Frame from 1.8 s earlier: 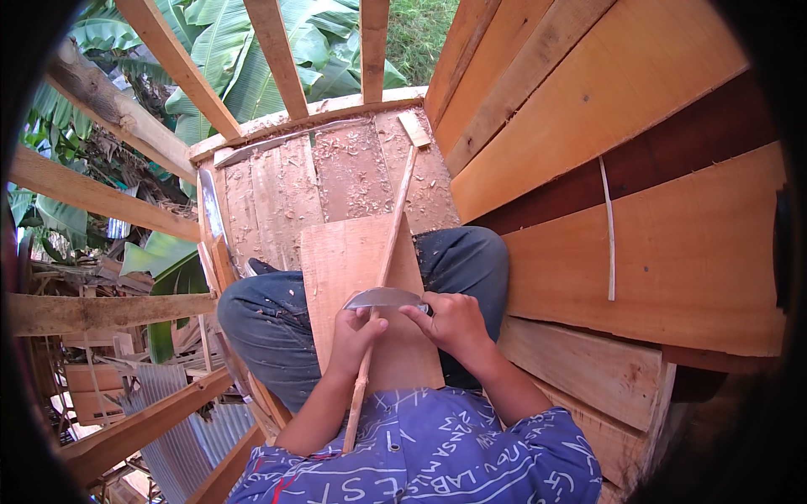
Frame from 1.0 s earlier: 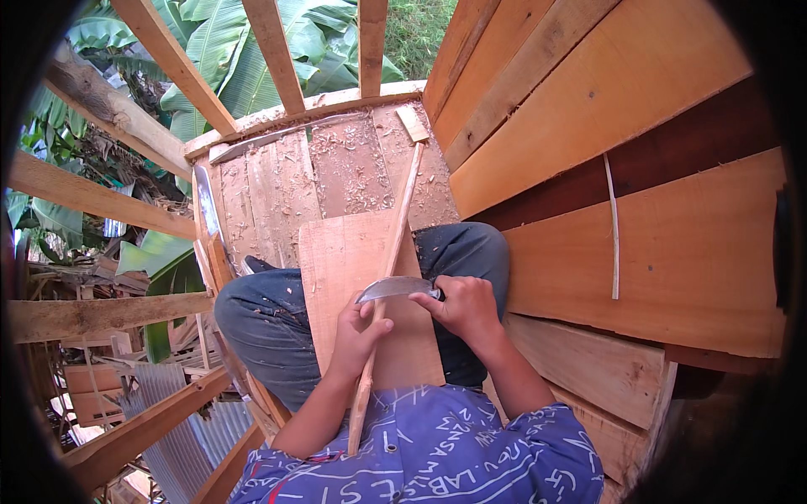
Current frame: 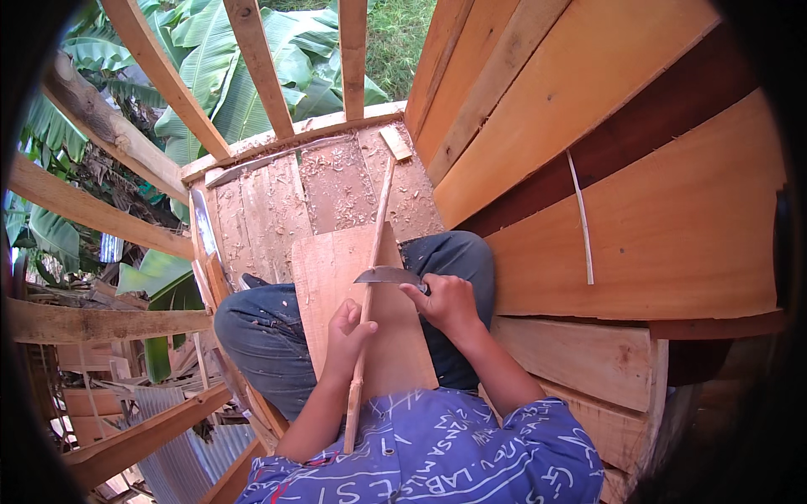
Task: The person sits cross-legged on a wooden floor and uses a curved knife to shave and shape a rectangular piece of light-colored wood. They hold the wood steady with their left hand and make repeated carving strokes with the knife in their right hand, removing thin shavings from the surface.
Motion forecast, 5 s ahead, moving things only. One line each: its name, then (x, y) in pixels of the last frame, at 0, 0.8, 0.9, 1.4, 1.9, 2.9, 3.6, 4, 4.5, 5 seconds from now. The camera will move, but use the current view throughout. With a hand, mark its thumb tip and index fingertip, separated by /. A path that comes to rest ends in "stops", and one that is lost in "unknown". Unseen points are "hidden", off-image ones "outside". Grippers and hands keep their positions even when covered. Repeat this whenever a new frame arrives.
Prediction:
curved knife with wooden handle: (402, 276) (409, 278) (396, 301) (418, 266) (398, 281) (397, 275) (395, 276) (410, 249) (387, 298) (401, 274)
right hand: (400, 290)/(429, 295) (400, 297)/(422, 298) (397, 306)/(418, 304) (415, 280)/(428, 284) (401, 299)/(413, 302) (399, 291)/(406, 301) (396, 291)/(403, 298) (403, 270)/(407, 278) (404, 283)/(410, 294) (400, 287)/(410, 294)

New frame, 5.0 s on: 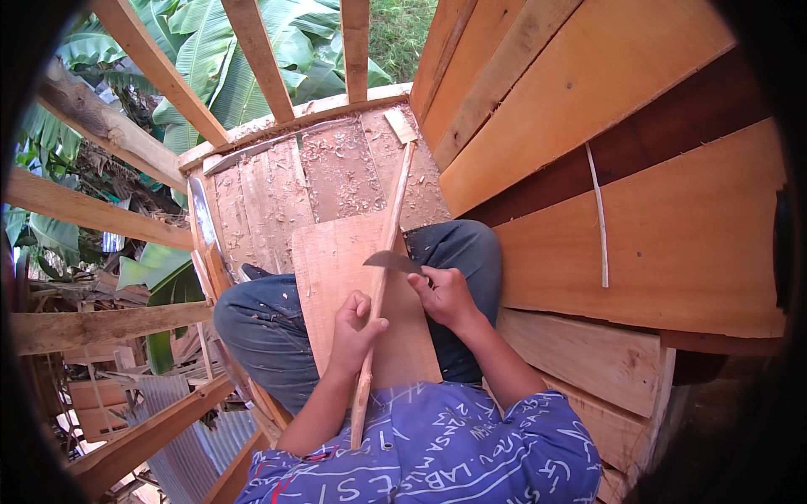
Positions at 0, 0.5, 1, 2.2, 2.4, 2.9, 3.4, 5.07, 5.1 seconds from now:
curved knife with wooden handle: (406, 265) (396, 273) (384, 265) (379, 263) (404, 223) (401, 260) (431, 237) (452, 268) (449, 269)
left hand: (388, 322)/(362, 312) (381, 317)/(359, 312) (360, 309)/(358, 302) (364, 317)/(351, 321) (361, 319)/(351, 320) (397, 315)/(367, 321) (407, 317)/(372, 285) (410, 325)/(388, 321) (410, 325)/(387, 321)
right hand: (405, 279)/(415, 285) (391, 284)/(404, 284) (380, 275)/(402, 278) (387, 270)/(400, 276) (399, 250)/(406, 268) (379, 289)/(377, 293) (399, 275)/(402, 278) (464, 273)/(469, 272) (464, 272)/(468, 272)

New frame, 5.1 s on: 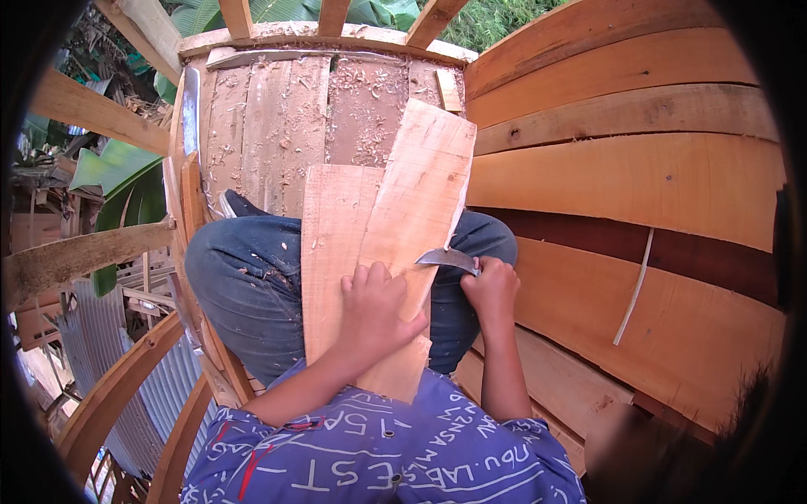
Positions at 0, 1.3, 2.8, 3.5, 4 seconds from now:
curved knife with wooden handle: (459, 260) (403, 262) (427, 291) (434, 284) (493, 253)
long notched light wooden plank: (403, 247) (381, 247) (385, 258) stops
left hand: (417, 313)/(397, 305) (373, 331)/(347, 262) (386, 335)/(356, 285) stops
right hand: (474, 268)/(476, 268) (364, 286)/(378, 283) (444, 294)/(474, 309) (451, 323)/(442, 321) (482, 301)/(473, 293)

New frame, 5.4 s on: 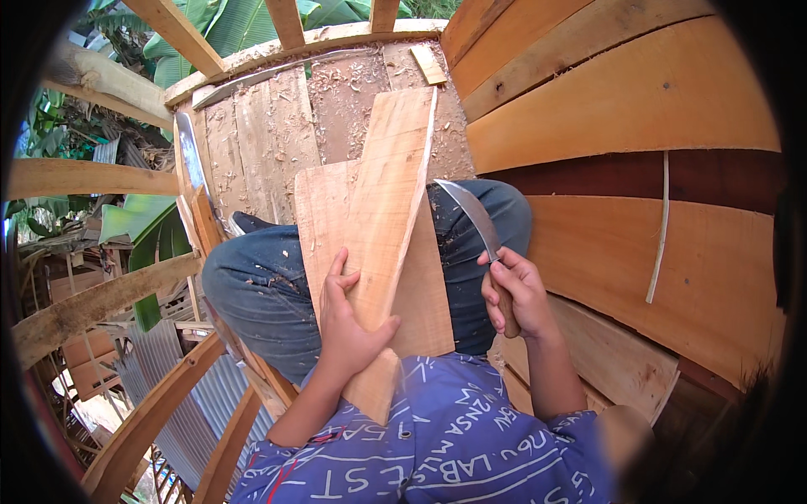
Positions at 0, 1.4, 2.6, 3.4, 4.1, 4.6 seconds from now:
curved knife with wooden handle: (483, 224) (442, 269) (439, 281) (442, 276) (442, 274) (451, 262)
long notched light wooden plank: (381, 244) (389, 263) (398, 269) (396, 262) stops
left hand: (390, 319)/(355, 278) (395, 328)/(361, 290) (402, 334)/(366, 294) (406, 331)/(367, 291) stops
right hand: (491, 268)/(476, 269) (444, 288)/(476, 293) (453, 290)/(487, 293) (454, 282)/(486, 289) (446, 291)/(480, 297) (454, 280)/(484, 289)

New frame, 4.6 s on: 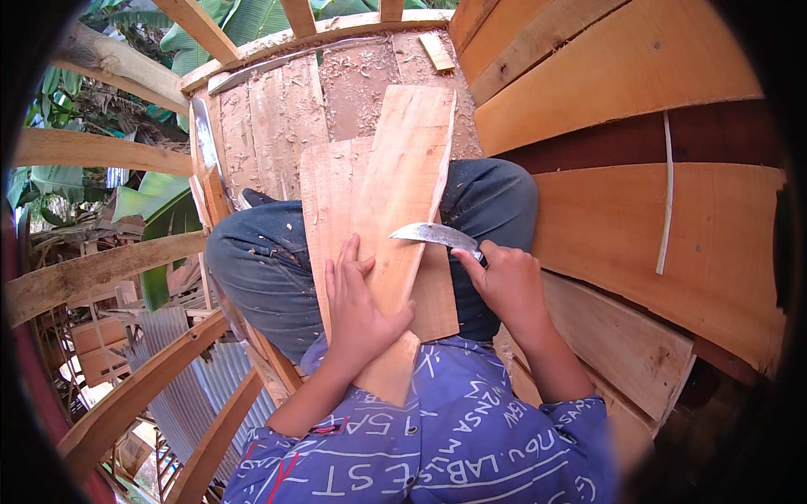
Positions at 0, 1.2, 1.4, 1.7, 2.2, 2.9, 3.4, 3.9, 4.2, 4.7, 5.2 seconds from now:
curved knife with wooden handle: (454, 237) (433, 214) (427, 205) (439, 185) (442, 180) (442, 160) (446, 156) (471, 164) (454, 151) (444, 263) (467, 236)
long notched light wooden plank: (400, 232) (394, 228) (391, 224) (385, 197) (391, 187) (388, 189) (393, 186) (411, 179) (405, 176) (396, 212) (392, 214)
left hand: (406, 305)/(369, 260) (412, 298)/(364, 246) (413, 291)/(358, 238) (382, 239)/(354, 210) (374, 218)/(376, 208) (375, 222)/(370, 194) (375, 215)/(374, 185) (385, 165)/(386, 169) (390, 153)/(405, 171) (350, 219)/(349, 234) (348, 231)/(348, 245)
right hand: (456, 254)/(488, 267) (406, 244)/(413, 224) (396, 247)/(403, 206) (392, 235)/(400, 195) (401, 221)/(406, 186) (414, 203)/(406, 186) (418, 199)/(415, 175) (431, 192)/(443, 157) (428, 189)/(423, 180) (444, 277)/(470, 281) (466, 256)/(499, 268)

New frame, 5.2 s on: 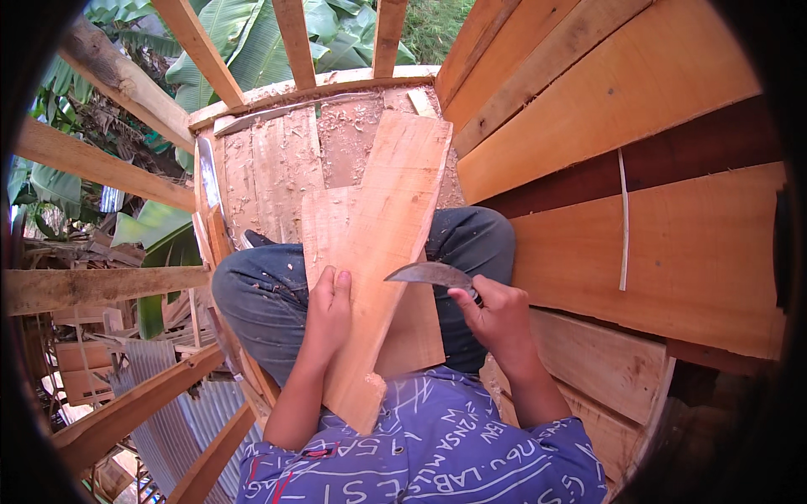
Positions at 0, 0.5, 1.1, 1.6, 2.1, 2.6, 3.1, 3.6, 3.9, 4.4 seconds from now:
curved knife with wooden handle: (449, 275) (438, 275) (416, 295) (414, 296) (420, 286) (430, 271) (449, 243) (428, 272) (456, 233) (431, 273)
right hand: (449, 292)/(479, 302) (432, 295)/(460, 305) (431, 289)/(460, 299) (428, 287)/(450, 298) (421, 296)/(445, 302) (427, 292)/(446, 295) (436, 278)/(458, 283) (422, 288)/(448, 291) (437, 275)/(458, 282) (424, 294)/(449, 297)

